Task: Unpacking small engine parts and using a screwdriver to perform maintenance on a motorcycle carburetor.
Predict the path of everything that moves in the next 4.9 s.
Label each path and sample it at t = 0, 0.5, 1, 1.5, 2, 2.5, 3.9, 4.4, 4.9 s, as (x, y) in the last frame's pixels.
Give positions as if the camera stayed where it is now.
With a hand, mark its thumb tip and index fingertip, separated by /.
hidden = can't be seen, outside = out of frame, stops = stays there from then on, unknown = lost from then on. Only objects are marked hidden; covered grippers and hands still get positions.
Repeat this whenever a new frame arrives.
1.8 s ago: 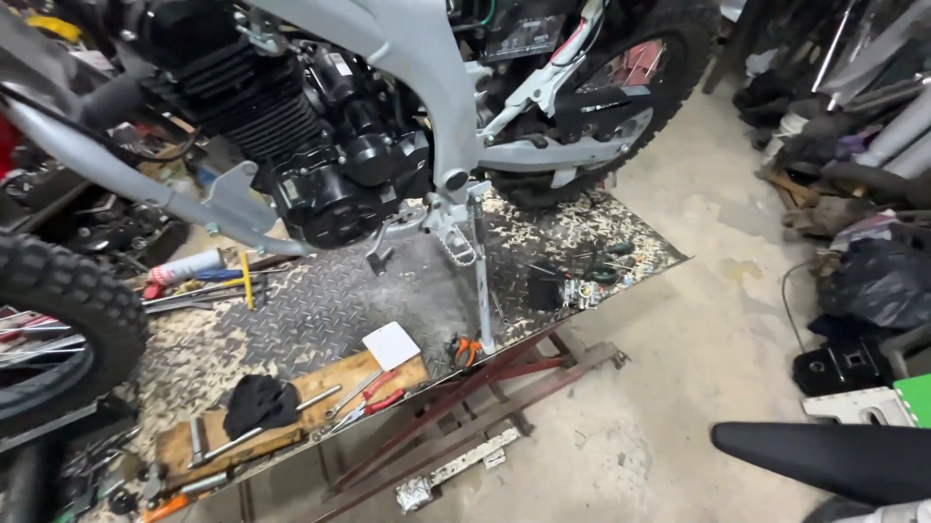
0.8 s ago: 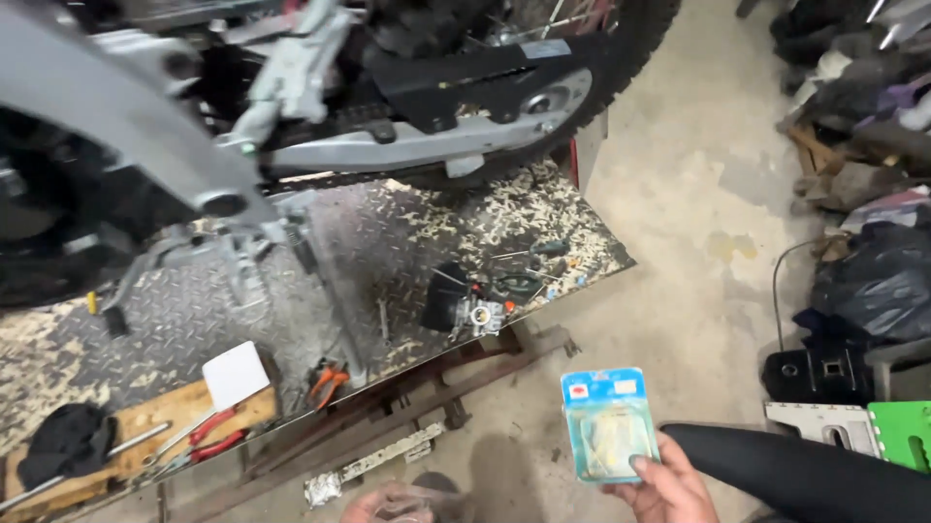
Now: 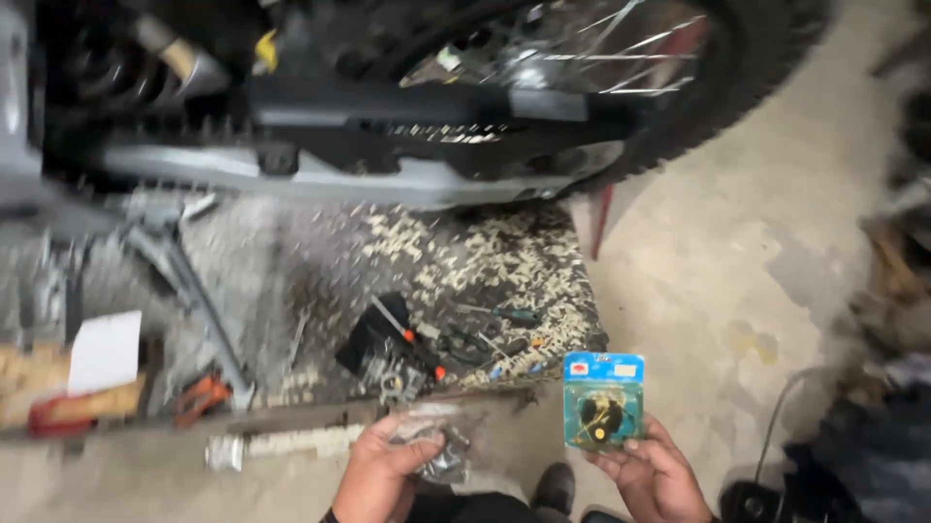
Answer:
blue blister pack of carburetor parts: (602, 401) (608, 326) (570, 327) stops
clear plastic bag of brass parts: (444, 440) (498, 500) (474, 450) (513, 396) (542, 384) (555, 413) (560, 416) stops
clear plastic bag of dark metal parts: (433, 458) outside (470, 489) (501, 460) (535, 465) (546, 468) (546, 482) (559, 486) (561, 469)
left hand: (442, 443)/(438, 416) (497, 516)/(483, 485) (465, 467)/(453, 446) (501, 442)/(483, 414) (546, 448)/(513, 421) (542, 437)/(531, 429) (532, 450)/(526, 444) (551, 438)/(543, 436) (543, 426)/(540, 428)
right hand: (630, 446)/(623, 416) (627, 350)/(626, 324) (577, 369)/(578, 336) (528, 373)/(518, 373) (551, 355)/(537, 355) (559, 387)/(533, 368) (568, 379)/(555, 376) (572, 409)/(537, 377) (567, 406)/(542, 383)

